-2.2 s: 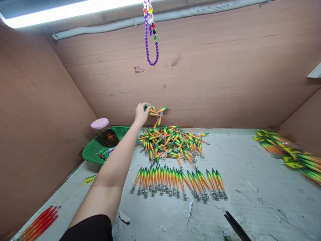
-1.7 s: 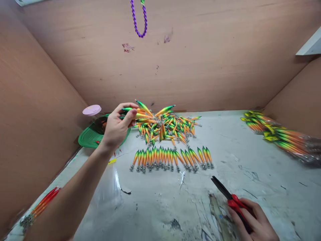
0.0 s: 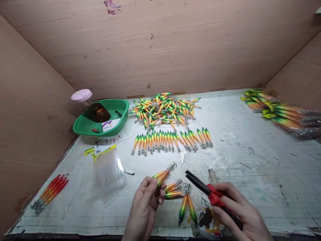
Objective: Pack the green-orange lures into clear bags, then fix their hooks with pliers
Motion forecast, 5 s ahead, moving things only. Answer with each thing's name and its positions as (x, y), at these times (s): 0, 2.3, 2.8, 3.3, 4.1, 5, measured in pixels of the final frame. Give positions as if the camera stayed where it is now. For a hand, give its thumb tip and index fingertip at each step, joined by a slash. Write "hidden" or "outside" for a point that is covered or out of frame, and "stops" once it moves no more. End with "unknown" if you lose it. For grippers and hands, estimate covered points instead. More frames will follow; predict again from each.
red-handled pliers: (213, 196) (209, 196) (213, 197) (218, 199) (227, 208) (231, 194)
green-orange lure: (161, 177) (161, 174) (166, 180) (167, 182) (167, 187) (139, 161)
left hand: (158, 179)/(156, 187) (163, 175)/(167, 175) (171, 186)/(172, 182) (170, 188)/(172, 185) (157, 186)/(167, 186) (133, 161)/(142, 158)
right hand: (217, 204)/(211, 204) (210, 208)/(205, 205) unknown

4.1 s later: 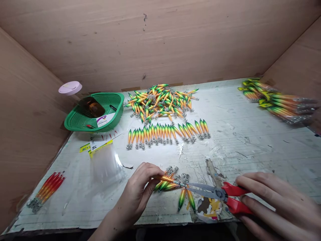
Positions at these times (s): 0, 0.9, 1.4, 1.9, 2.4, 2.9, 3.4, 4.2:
red-handled pliers: (226, 195) (229, 181) (228, 181) (228, 180) (212, 176) (194, 159) (199, 160) (201, 156)
green-orange lure: (166, 179) (138, 155) (124, 139) stops
green-orange lure: hidden hidden hidden (161, 176) (161, 170) (176, 168) (178, 167) (182, 166)
green-orange lure: hidden hidden hidden hidden (168, 170) (182, 173) (189, 171) (189, 161)
left hand: (155, 179)/(166, 178) (130, 155)/(139, 151) (121, 134)/(127, 135) (164, 184)/(159, 181) (162, 162)/(165, 166) (178, 165)/(180, 163) (185, 169)/(180, 168) (181, 162)/(188, 162)
right hand: (244, 209)/(233, 207) (240, 199)/(231, 189) unknown

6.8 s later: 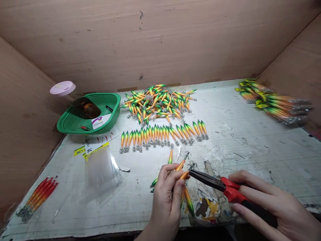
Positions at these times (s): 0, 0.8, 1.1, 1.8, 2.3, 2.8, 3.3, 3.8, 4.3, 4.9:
red-handled pliers: (227, 188) (226, 188) (227, 189) (225, 187) (221, 186) (221, 184) (258, 172) (255, 171) stops
green-orange lure: (181, 167) (182, 167) (185, 168) (189, 178) (186, 174) (183, 172) (211, 126) (212, 125) stops
green-orange lure: (184, 175) (188, 176) (189, 177) hidden hidden (190, 165) (224, 122) (224, 126) (225, 121) (227, 119)
left hand: (182, 179)/(189, 174) (184, 180)/(190, 172) (184, 181)/(192, 174) (185, 179)/(188, 190) (183, 174)/(187, 183) (177, 169)/(182, 177) (213, 127)/(214, 130) (217, 129)/(217, 127) (216, 127)/(217, 125) (211, 127)/(212, 127)
right hand: (230, 203)/(225, 198) (233, 201)/(221, 197) (234, 201)/(227, 204) (229, 197)/(230, 205) (225, 194)/(227, 203) (225, 193)/(219, 196) (255, 176)/(249, 174) stops

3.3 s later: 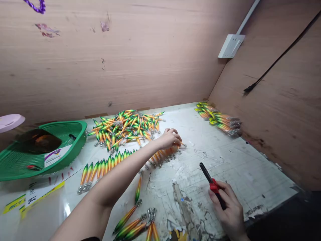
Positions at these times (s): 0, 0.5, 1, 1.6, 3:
green-orange lure: (179, 143) (182, 145) (182, 141) (183, 139) (195, 147)
left hand: (178, 146)/(179, 148) (182, 147)/(183, 144) (182, 145)/(183, 142) (178, 145)/(179, 145) (192, 147)/(194, 150)

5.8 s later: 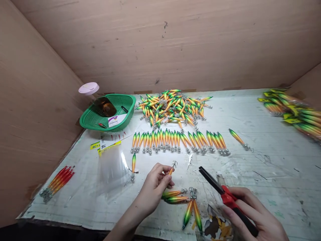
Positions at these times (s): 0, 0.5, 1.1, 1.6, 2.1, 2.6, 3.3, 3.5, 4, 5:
red-handled pliers: (227, 197) (211, 203) (209, 202) (214, 203) (214, 202) (212, 206) (211, 206) (211, 206) (215, 204) (225, 193)
green-orange lure: (170, 173) (174, 177) (171, 183) (175, 181) (175, 181) (172, 180) (172, 182) (172, 182) (177, 181) (143, 161)
left hand: (171, 176)/(174, 175) (178, 176)/(182, 172) (177, 182)/(184, 170) (178, 184)/(185, 170) (178, 182)/(185, 173) (176, 180)/(184, 174) (171, 186)/(180, 180) (171, 185)/(181, 182) (177, 183)/(185, 192) (144, 165)/(149, 169)
right hand: (226, 209)/(223, 207) (210, 215)/(212, 216) (209, 214)/(211, 215) (216, 215)/(220, 224) (216, 214)/(215, 223) (213, 218)/(214, 222) (213, 217)/(214, 228) (214, 218)/(212, 227) (219, 215)/(216, 222) (226, 206)/(221, 203)

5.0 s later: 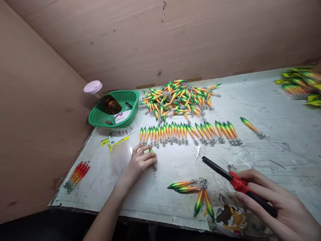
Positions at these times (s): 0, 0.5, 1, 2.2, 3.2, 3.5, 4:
red-handled pliers: (237, 183) (240, 185) (222, 184) (195, 177) (191, 180) stops
green-orange lure: (151, 155) (149, 155) (149, 160) (180, 183) (179, 185) stops
left hand: (152, 158)/(158, 162) (146, 153)/(147, 154) (148, 153)/(148, 151) (180, 174)/(182, 168) (174, 176)/(169, 170) (176, 175)/(170, 169) (175, 174)/(172, 170)
right hand: (239, 195)/(233, 192) (239, 197)/(234, 194) (221, 193)/(217, 193) (192, 196)/(184, 196) (189, 201)/(186, 206) (190, 204)/(189, 210) (189, 204)/(187, 210)

